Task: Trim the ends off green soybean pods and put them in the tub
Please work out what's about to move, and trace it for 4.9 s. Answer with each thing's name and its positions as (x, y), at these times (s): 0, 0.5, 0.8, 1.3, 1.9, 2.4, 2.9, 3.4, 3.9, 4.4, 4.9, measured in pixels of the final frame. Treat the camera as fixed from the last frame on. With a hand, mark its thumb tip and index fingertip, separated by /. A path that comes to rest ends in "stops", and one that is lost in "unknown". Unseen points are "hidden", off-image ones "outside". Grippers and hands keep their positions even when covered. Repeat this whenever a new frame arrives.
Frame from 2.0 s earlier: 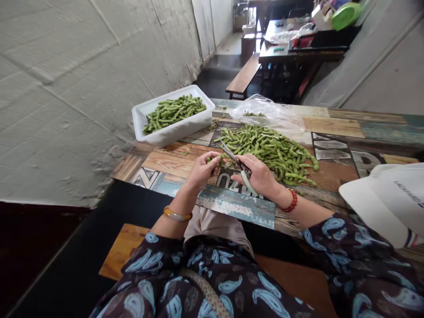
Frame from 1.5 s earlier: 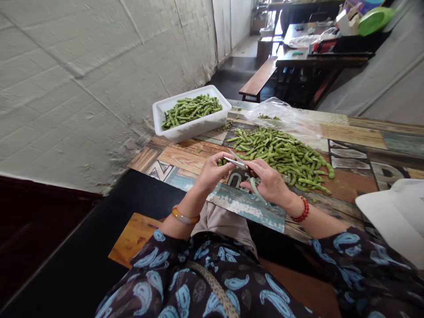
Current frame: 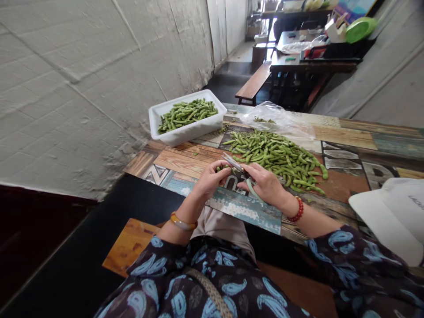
scissors with pale green handles: (243, 174) (246, 173) (245, 174) (247, 175) (259, 166) (252, 166) (256, 158) (245, 136) (281, 150) (273, 184) (266, 178)
handful of green soybean pods: (221, 169) (219, 170) (220, 172) (224, 175) (218, 172) (201, 141) (175, 107) hidden hidden hidden hidden
left hand: (234, 169)/(233, 169) (227, 162)/(224, 161) (232, 164)/(228, 167) (235, 165)/(230, 169) (225, 162)/(222, 163) (207, 135)/(204, 132) (181, 111)/(178, 105) (232, 151)/(234, 139) (260, 176)/(266, 160) (263, 173)/(262, 174) (250, 159)/(252, 154)
right hand: (238, 184)/(238, 167) (238, 184)/(240, 165) (237, 188)/(238, 167) (237, 186)/(238, 166) (248, 167)/(246, 159) (248, 165)/(242, 163) (255, 155)/(246, 154) (237, 130)/(237, 138) (269, 153)/(274, 148) (275, 185)/(270, 169) (248, 138)/(246, 134)

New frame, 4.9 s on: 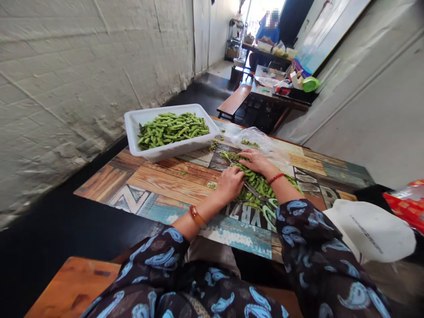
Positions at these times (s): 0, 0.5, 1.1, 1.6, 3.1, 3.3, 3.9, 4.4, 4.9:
small heap of pod trimmings: (231, 157) (231, 157) (231, 157) (223, 155) (226, 169) stops
left hand: (244, 182)/(245, 177) (246, 183)/(250, 179) (220, 160)/(222, 155) (215, 154)/(220, 154) (215, 152)/(218, 150) (214, 152)/(217, 150) (208, 150)/(211, 148) (207, 151)/(209, 146) (218, 154)/(223, 152)
right hand: (241, 161)/(238, 156) (260, 170)/(260, 171) (260, 156)/(258, 153) (229, 157)/(226, 155) (241, 156)/(233, 155) (240, 147)/(234, 146) (217, 125)/(217, 124) (216, 156)/(210, 156) (258, 148)/(252, 147)

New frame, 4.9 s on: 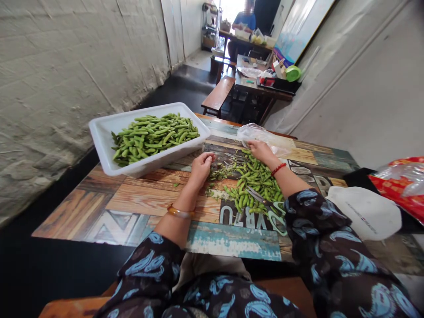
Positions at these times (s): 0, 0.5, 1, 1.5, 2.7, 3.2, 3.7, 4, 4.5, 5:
clear plastic bag of trimmings: (264, 139) (264, 139) (264, 139) (264, 139) (264, 139) (264, 139) (264, 139) (264, 139) (264, 139) (253, 142)
small heap of pod trimmings: (224, 172) (224, 172) (224, 172) (224, 172) (224, 172) (216, 172) (221, 176) (223, 174) (235, 182) (235, 182)
left hand: (212, 158)/(217, 156) (211, 159)/(216, 157) (203, 165)/(207, 162) (178, 206)/(178, 198) (227, 203)/(231, 200) (212, 180)/(216, 175) (212, 189)/(211, 173) (219, 182)/(219, 170) (193, 192)/(194, 179) (217, 186)/(219, 172)
right hand: (252, 147)/(245, 146) (236, 159)/(229, 158) (238, 169)/(230, 169) (246, 175)/(238, 175) (240, 194)/(232, 199) (224, 176)/(218, 169) (242, 166)/(236, 164) (232, 168)/(224, 163) (223, 164)/(213, 162) (227, 153)/(222, 149)

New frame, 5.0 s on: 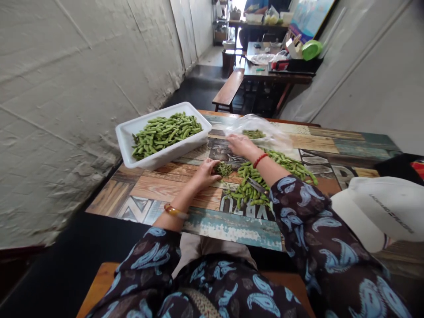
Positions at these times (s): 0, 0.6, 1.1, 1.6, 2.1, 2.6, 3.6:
clear plastic bag of trimmings: (254, 133) (230, 137) (228, 134) stops
left hand: (219, 177)/(221, 164) (230, 164)/(235, 160) (235, 154)/(239, 149) (245, 153)/(250, 155) (245, 161)/(251, 157) (257, 170)/(265, 168) (224, 174)/(226, 167)
right hand: (229, 146)/(225, 142) (261, 141)/(256, 143) (269, 150)/(265, 149) (258, 146)/(256, 146) (260, 152)/(258, 149) (266, 155)/(264, 157) (243, 158)/(235, 156)

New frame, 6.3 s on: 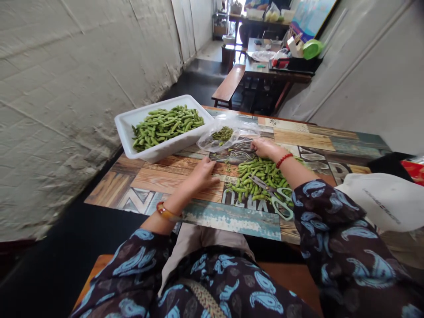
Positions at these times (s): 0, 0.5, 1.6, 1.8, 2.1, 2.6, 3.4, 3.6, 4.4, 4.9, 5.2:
scissors with pale green handles: (272, 192) (272, 192) (272, 192) (272, 192) (272, 192) (272, 192) (287, 199) (272, 207) (265, 179) (251, 177) (260, 171)
single green soybean pod: hidden hidden hidden hidden hidden hidden hidden (229, 183) (211, 179) (219, 176) (235, 169)
left hand: (218, 178)/(218, 169) (212, 163)/(215, 158) (226, 147)/(228, 144) unknown
right hand: (257, 153)/(249, 151) (238, 150)/(230, 149) (229, 147)/(225, 144) (229, 136)/(225, 131) (235, 147)/(231, 141) (279, 184)/(273, 176) (286, 207)/(287, 192) (278, 217)/(277, 200) (259, 175)/(259, 163) (244, 185)/(239, 169) (253, 184)/(252, 164)

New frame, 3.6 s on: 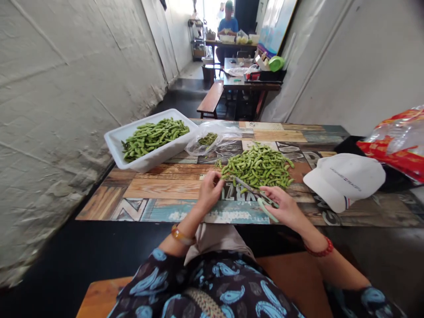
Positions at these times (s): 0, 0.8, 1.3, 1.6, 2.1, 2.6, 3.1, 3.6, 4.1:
scissors with pale green handles: (257, 193) (237, 172) (230, 168) (242, 158) (235, 167) (235, 171) (237, 169) (235, 167) (233, 169)
single green soybean pod: (219, 180) (202, 179) (209, 174) (222, 166) (217, 173) stops
left hand: (227, 180)/(226, 181) (206, 179)/(204, 179) (215, 174)/(209, 175) (226, 166)/(225, 165) (224, 171)/(225, 171) (228, 175)/(227, 180) (226, 174)/(226, 178) (221, 170)/(216, 170) (224, 172)/(223, 171)
right hand: (265, 204)/(263, 189) (243, 168)/(243, 159) (231, 178)/(226, 166) (239, 177)/(236, 160) (235, 188)/(234, 171) (233, 192)/(232, 173) (235, 185)/(232, 173) (233, 184)/(233, 169) (232, 188)/(230, 172)

